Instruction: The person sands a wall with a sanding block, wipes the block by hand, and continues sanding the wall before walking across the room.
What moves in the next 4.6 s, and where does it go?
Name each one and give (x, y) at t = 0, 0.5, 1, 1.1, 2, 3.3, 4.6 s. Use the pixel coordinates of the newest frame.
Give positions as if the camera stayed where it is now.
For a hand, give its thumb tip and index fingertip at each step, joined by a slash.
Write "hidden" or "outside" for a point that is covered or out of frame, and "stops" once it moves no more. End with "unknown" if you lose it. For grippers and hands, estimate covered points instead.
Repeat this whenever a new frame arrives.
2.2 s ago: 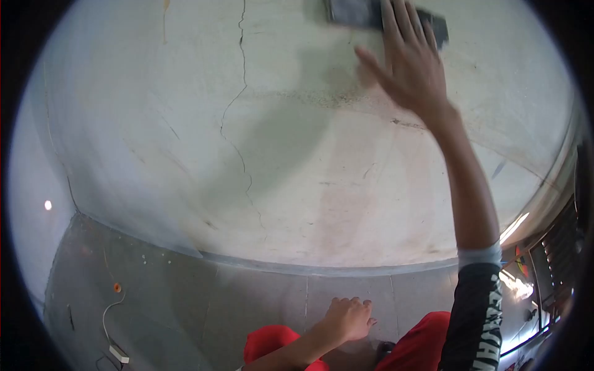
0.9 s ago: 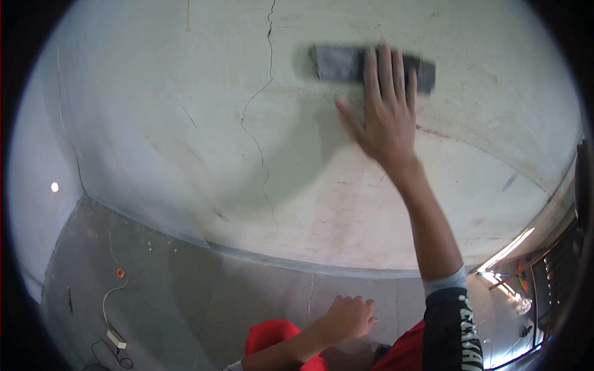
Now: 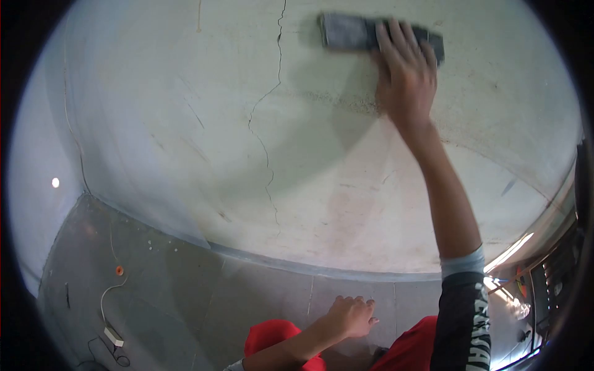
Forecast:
gray sanding block: (382, 37) (369, 125) (366, 51) (360, 105) (300, 185) (396, 262) (389, 262)
left hand: (376, 317)/(365, 304) (375, 321)/(365, 307) (375, 315)/(363, 302) (377, 318)/(367, 304) (368, 322)/(358, 308) (393, 273)/(389, 279) (386, 275)/(384, 278)
right hand: (381, 47)/(379, 25) (370, 136)/(367, 116) (365, 63)/(362, 41) (362, 117)/(357, 97) (308, 201)/(296, 187) (410, 251)/(409, 262) (402, 249)/(402, 260)

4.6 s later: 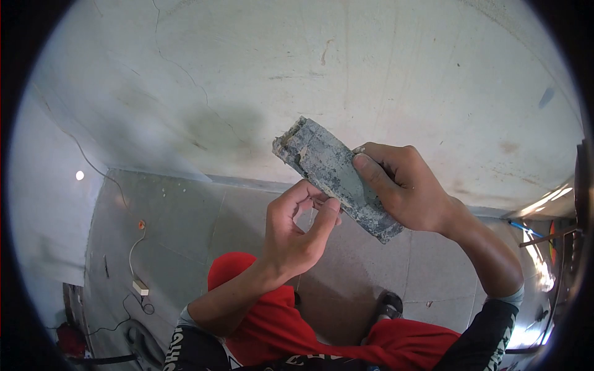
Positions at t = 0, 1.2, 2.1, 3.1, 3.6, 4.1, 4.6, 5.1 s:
gray sanding block: (340, 179) (340, 185) (340, 182) (308, 158) (226, 118) outside (532, 64) outside
left hand: (336, 201)/(333, 206) (334, 200)/(329, 208) (334, 198)/(335, 201) (318, 187)/(321, 165) (243, 127)/(245, 143) outside (521, 103)/(543, 68) (445, 34)/outside
right hand: (359, 159)/(366, 178) (354, 164)/(361, 182) (357, 157)/(360, 177) (340, 202)/(330, 166) (403, 227)/(404, 221) (374, 249)/(369, 244) (336, 258)/(341, 258) (337, 238)/(338, 240)

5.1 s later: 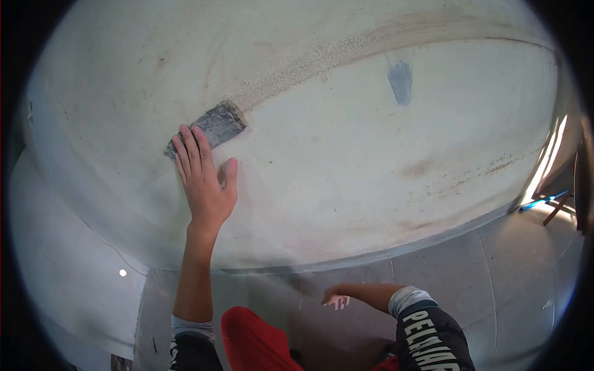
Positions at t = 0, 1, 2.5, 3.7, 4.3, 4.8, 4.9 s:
gray sanding block: (206, 131) (252, 87) (214, 149) (287, 72) (419, 33) (264, 80) (325, 48)
left hand: (239, 154)/(198, 121) (296, 132)/(250, 72) (238, 186)/(210, 152) (291, 139)/(302, 76) (438, 102)/(440, 36) (269, 152)/(272, 85) (332, 127)/(346, 55)
right hand: (320, 302)/(327, 303) (329, 302)/(337, 305) (333, 309)/(341, 311) stops

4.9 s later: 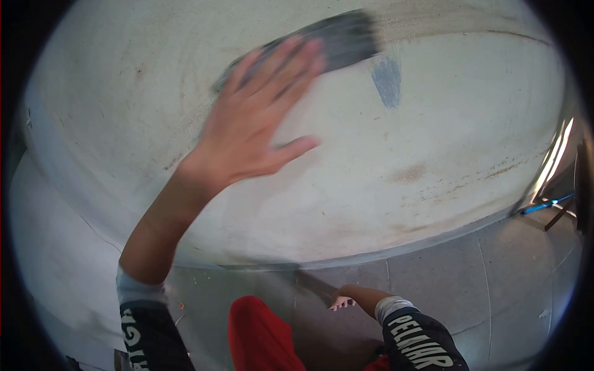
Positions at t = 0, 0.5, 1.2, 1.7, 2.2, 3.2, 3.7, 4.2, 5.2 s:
gray sanding block: (297, 51) (241, 93) (354, 37) (378, 19) (266, 83) (373, 48) (309, 81) (440, 20) (341, 64)
left hand: (309, 136)/(319, 57) (249, 162)/(244, 101) (367, 110)/(381, 41) (399, 97)/(413, 24) (278, 157)/(277, 92) (386, 129)/(402, 54) (319, 156)/(324, 90) (447, 101)/(449, 36) (340, 149)/(357, 77)
right hand: (327, 307)/(334, 310) (325, 302)/(331, 305) (328, 300)/(332, 303) (326, 299)/(331, 304) (328, 295)/(331, 299) (327, 298)/(331, 304) (326, 299)/(330, 304) (326, 299)/(331, 302) (323, 306)/(330, 307)

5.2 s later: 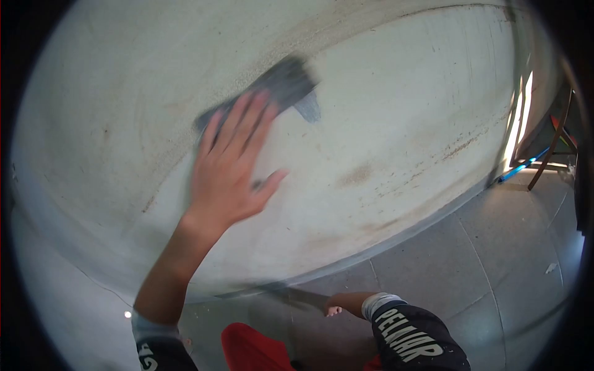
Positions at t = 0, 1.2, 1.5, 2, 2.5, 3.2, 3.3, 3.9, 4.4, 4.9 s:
gray sanding block: (257, 96) (324, 23) (331, 32) (298, 33) (232, 100) (295, 47) (241, 76) (348, 20) (315, 48) (253, 95)
left hand: (274, 170)/(270, 106) (347, 93)/(358, 27) (358, 101)/(361, 36) (321, 102)/(323, 38) (254, 163)/(247, 103) (330, 116)/(320, 55) (270, 146)/(260, 86) (382, 83)/(368, 18) (337, 123)/(342, 49) (271, 163)/(269, 97)

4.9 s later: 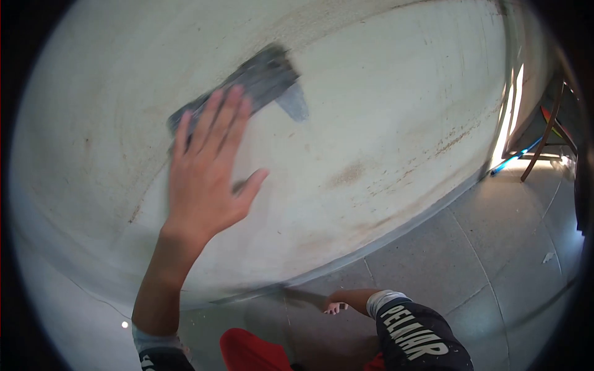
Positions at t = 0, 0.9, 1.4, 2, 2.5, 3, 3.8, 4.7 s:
gray sanding block: (236, 95) (193, 121) (380, 10) (275, 34) (203, 136) (201, 139) (178, 264) (262, 299)
left hand: (257, 166)/(252, 95) (220, 183)/(202, 127) (420, 60)/outside (305, 114)/(301, 38) (244, 193)/(219, 136) (238, 192)/(213, 143) (172, 259)/(169, 251) (256, 298)/(263, 291)
right hand: (322, 313)/(328, 316) (321, 311)/(327, 315) (320, 310)/(326, 313) (320, 311)/(325, 315) (322, 311)/(325, 314) (324, 310)/(327, 313) (258, 319)/(266, 311) outside

